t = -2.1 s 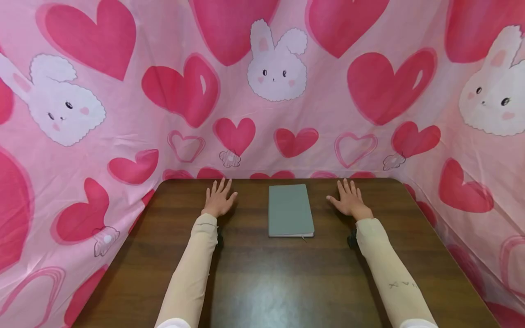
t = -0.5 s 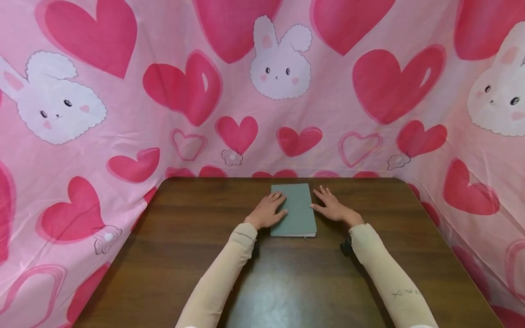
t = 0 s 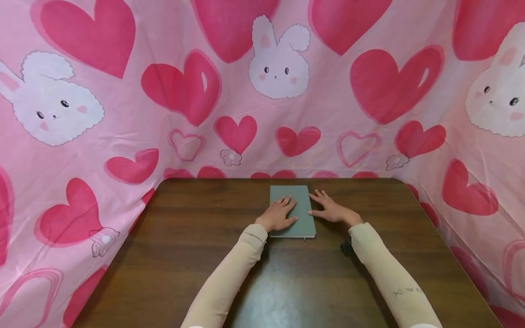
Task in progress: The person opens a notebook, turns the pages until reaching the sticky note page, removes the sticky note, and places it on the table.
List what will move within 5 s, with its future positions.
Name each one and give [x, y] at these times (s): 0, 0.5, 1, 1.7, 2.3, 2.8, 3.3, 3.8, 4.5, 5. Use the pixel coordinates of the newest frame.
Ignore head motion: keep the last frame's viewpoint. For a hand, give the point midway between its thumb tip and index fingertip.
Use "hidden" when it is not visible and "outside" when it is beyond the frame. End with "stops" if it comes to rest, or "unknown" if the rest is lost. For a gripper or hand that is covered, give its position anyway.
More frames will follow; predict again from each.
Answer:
gray-green notebook: [292, 211] [292, 211] [292, 211] [291, 209] [289, 209] [289, 209] [287, 210] [285, 210] [275, 209] [271, 210]
right hand: [311, 204] [313, 211] [313, 207] [308, 197] [298, 189] [292, 187] [294, 192] [300, 206] [301, 212] [300, 213]

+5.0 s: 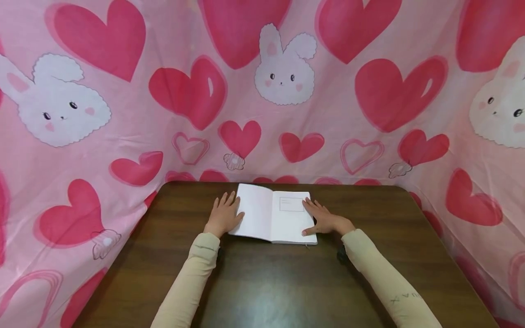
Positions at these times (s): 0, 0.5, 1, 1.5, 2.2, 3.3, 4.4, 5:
left hand: [240, 207] [257, 208] [267, 211] [266, 213] [266, 212] [280, 221] [292, 238] [290, 239]

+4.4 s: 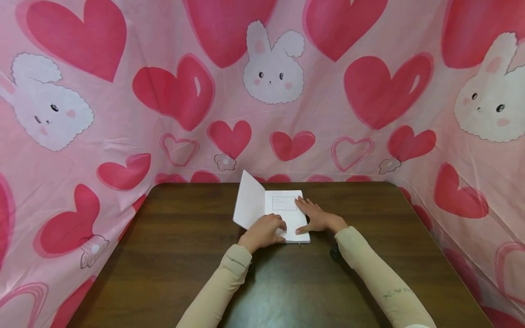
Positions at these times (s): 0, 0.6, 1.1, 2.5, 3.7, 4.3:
left hand: [286, 239] [284, 240] [283, 239] [270, 227] [241, 223] [223, 234]

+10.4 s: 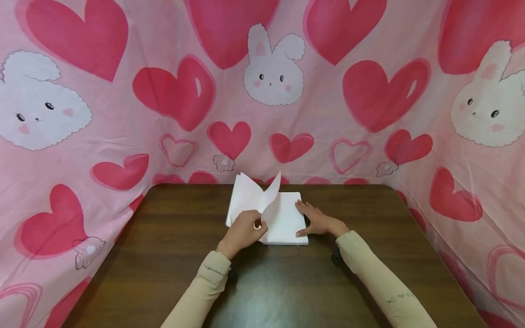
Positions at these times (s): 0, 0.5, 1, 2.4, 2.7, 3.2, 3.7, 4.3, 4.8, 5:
left hand: [262, 228] [257, 217] [234, 223] [220, 242] [220, 241] [246, 221] [259, 214] stops

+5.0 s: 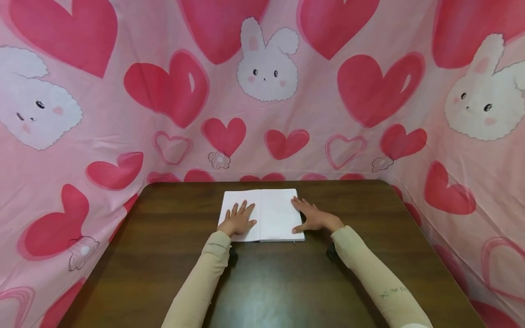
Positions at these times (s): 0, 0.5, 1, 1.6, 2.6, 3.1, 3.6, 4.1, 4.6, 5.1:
left hand: [254, 214] [260, 216] [275, 238] [274, 237] [259, 228] [252, 215] [239, 218] [221, 229] [217, 237] [216, 240]

